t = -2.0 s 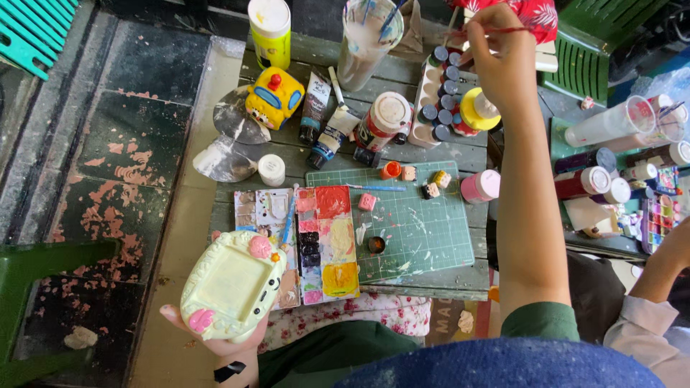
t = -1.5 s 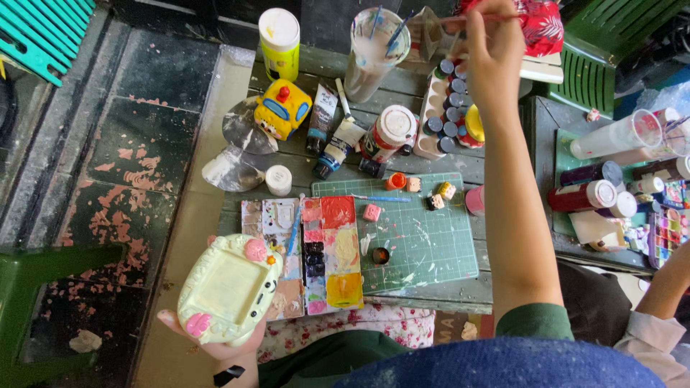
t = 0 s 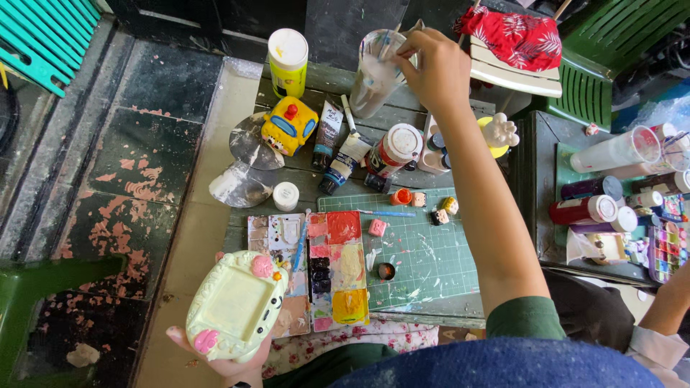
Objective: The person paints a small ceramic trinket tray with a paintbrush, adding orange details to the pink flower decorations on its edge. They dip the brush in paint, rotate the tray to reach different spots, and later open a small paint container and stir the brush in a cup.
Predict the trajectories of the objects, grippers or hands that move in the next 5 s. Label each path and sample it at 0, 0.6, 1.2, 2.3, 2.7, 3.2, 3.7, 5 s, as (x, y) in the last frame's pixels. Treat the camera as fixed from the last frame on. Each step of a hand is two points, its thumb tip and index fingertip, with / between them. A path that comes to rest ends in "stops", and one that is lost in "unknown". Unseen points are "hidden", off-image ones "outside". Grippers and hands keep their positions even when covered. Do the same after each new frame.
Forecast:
pale green ceramic trinket tray: (236, 305) (236, 304) (235, 303) (242, 319) (239, 334) (194, 344) (170, 358) (201, 349)
long red paintbrush: (397, 52) (409, 52) (413, 54) (449, 257) (439, 289) (439, 271) (447, 244) (458, 171)
left hand: (168, 337)/(215, 276) (177, 344)/(198, 290) (164, 333)/(215, 268) (168, 350)/(230, 265) (158, 375)/(225, 272) outside/(175, 293) outside/(149, 314) outside/(181, 290)
right hand: (397, 63)/(406, 54) (409, 48)/(424, 46) (412, 59)/(422, 54) (432, 235)/(427, 229) (416, 279)/(416, 278) (410, 259)/(413, 260) (417, 235)/(419, 237) (433, 173)/(439, 174)

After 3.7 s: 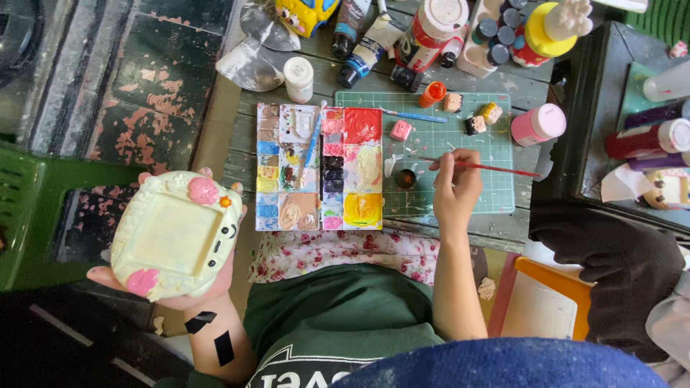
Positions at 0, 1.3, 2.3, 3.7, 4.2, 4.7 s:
pale green ceramic trinket tray: (176, 234) (207, 230) (300, 232) hidden hidden hidden
long red paintbrush: (478, 166) (504, 76) (471, 200) (483, 268) (478, 278) (479, 279)
left hand: (80, 280)/(155, 189) (122, 260)/(188, 173) (227, 253)/(293, 185) unknown
right hand: (444, 155)/(446, 157) (473, 80)/(480, 81) (441, 191)/(448, 195) (434, 243)/(434, 236) (425, 247)/(431, 241) (423, 246)/(428, 239)

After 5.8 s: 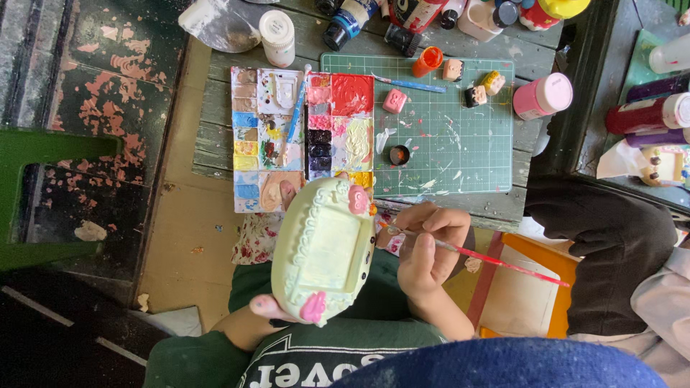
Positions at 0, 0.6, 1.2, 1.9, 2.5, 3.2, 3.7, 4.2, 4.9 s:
long red paintbrush: (472, 253) (476, 253) (476, 252) (478, 249) (474, 236) (479, 261) (478, 272) stops
right hand: (424, 232)/(431, 223) (419, 229)/(428, 221) (418, 227)/(425, 219) (427, 230)/(431, 220) (431, 227)/(434, 216) (422, 244)/(429, 235) (427, 247)/(435, 241) (427, 248)/(435, 239) (432, 244)/(435, 236)

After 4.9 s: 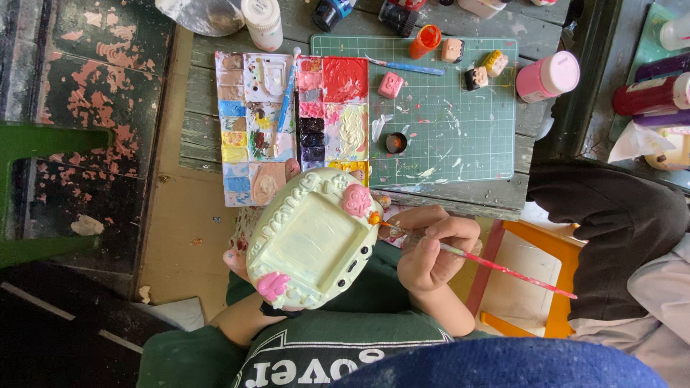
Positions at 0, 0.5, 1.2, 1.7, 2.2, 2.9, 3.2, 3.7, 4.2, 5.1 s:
pale green ceramic trinket tray: (313, 237) (313, 239) (312, 234) (310, 233) (309, 235) (316, 261) stops
long red paintbrush: (478, 260) (475, 267) (478, 265) (477, 274) (479, 271) (476, 276) (478, 275) (480, 274) (480, 270) (487, 270)
left hand: (213, 255)/(294, 166) (222, 259)/(294, 176) (213, 235)/(304, 163) (220, 225)/(309, 168) (217, 256)/(301, 167) (261, 241)/(334, 185) (273, 232)/(339, 186) (289, 215)/(345, 186) (290, 205)/(349, 184) (303, 223)/(350, 197)
right hand: (432, 235)/(435, 227) (423, 238)/(431, 232) (434, 240)/(439, 232) (428, 249)/(435, 239) (432, 247)/(442, 236) (421, 244)/(430, 234) (420, 242)/(429, 232) (421, 243)/(429, 232) (428, 241)/(435, 230) (431, 241)/(436, 232)

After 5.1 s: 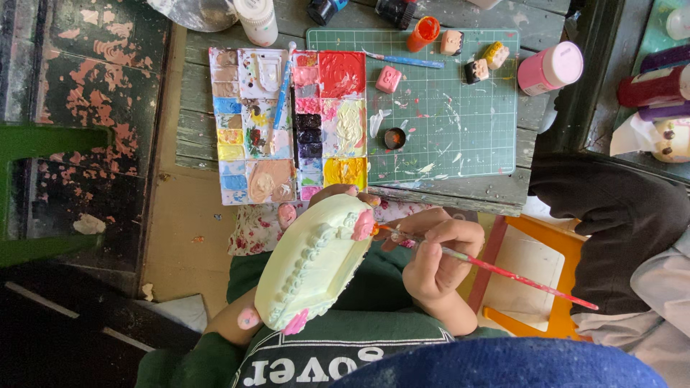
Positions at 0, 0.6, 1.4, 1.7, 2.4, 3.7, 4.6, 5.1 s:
pale green ceramic trinket tray: (315, 263) (314, 265) (324, 180) (330, 188) (333, 189) stops
long red paintbrush: (486, 266) (484, 271) (492, 234) (506, 191) (497, 160) (507, 160) (515, 178) (519, 177)
left hand: (301, 221)/(348, 194) (340, 226)/(349, 192) (304, 141)/(361, 129) (311, 153)/(367, 145) (310, 159)/(364, 158) (307, 158)/(362, 153) (315, 160)/(366, 156) (316, 160)/(366, 155)
right hand: (430, 238)/(435, 229) (422, 239)/(428, 230) (437, 215)/(444, 208) (425, 205)/(427, 197) (417, 193)/(414, 194) (418, 191)/(419, 191) (417, 192)/(418, 192) (429, 190)/(427, 190)

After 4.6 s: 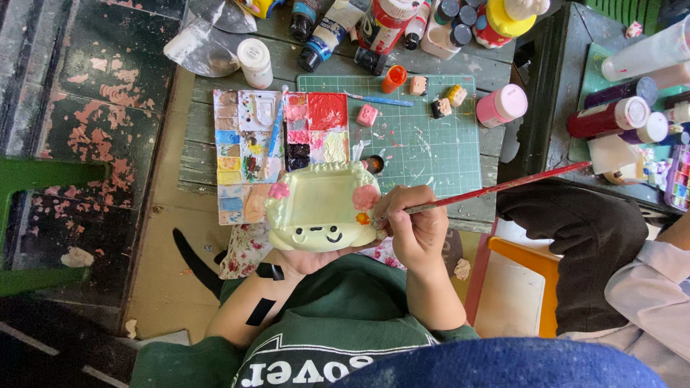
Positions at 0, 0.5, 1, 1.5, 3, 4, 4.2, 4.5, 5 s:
long red paintbrush: (479, 193) (481, 192) (486, 205) (488, 205) (489, 238) (473, 214) (471, 214) (476, 223) (475, 228)
left hand: (304, 184)/(351, 180) (305, 184)/(350, 179) (309, 182)/(352, 176) (304, 185)/(348, 180) (262, 173)/(349, 163) unknown
right hand: (396, 209)/(397, 209) (406, 206)/(405, 207) (399, 210)/(399, 212) (404, 210)/(404, 212) (393, 235)/(396, 231) (407, 211)/(406, 216) (405, 210)/(404, 213) (406, 214)/(404, 214) (400, 213)/(400, 214)

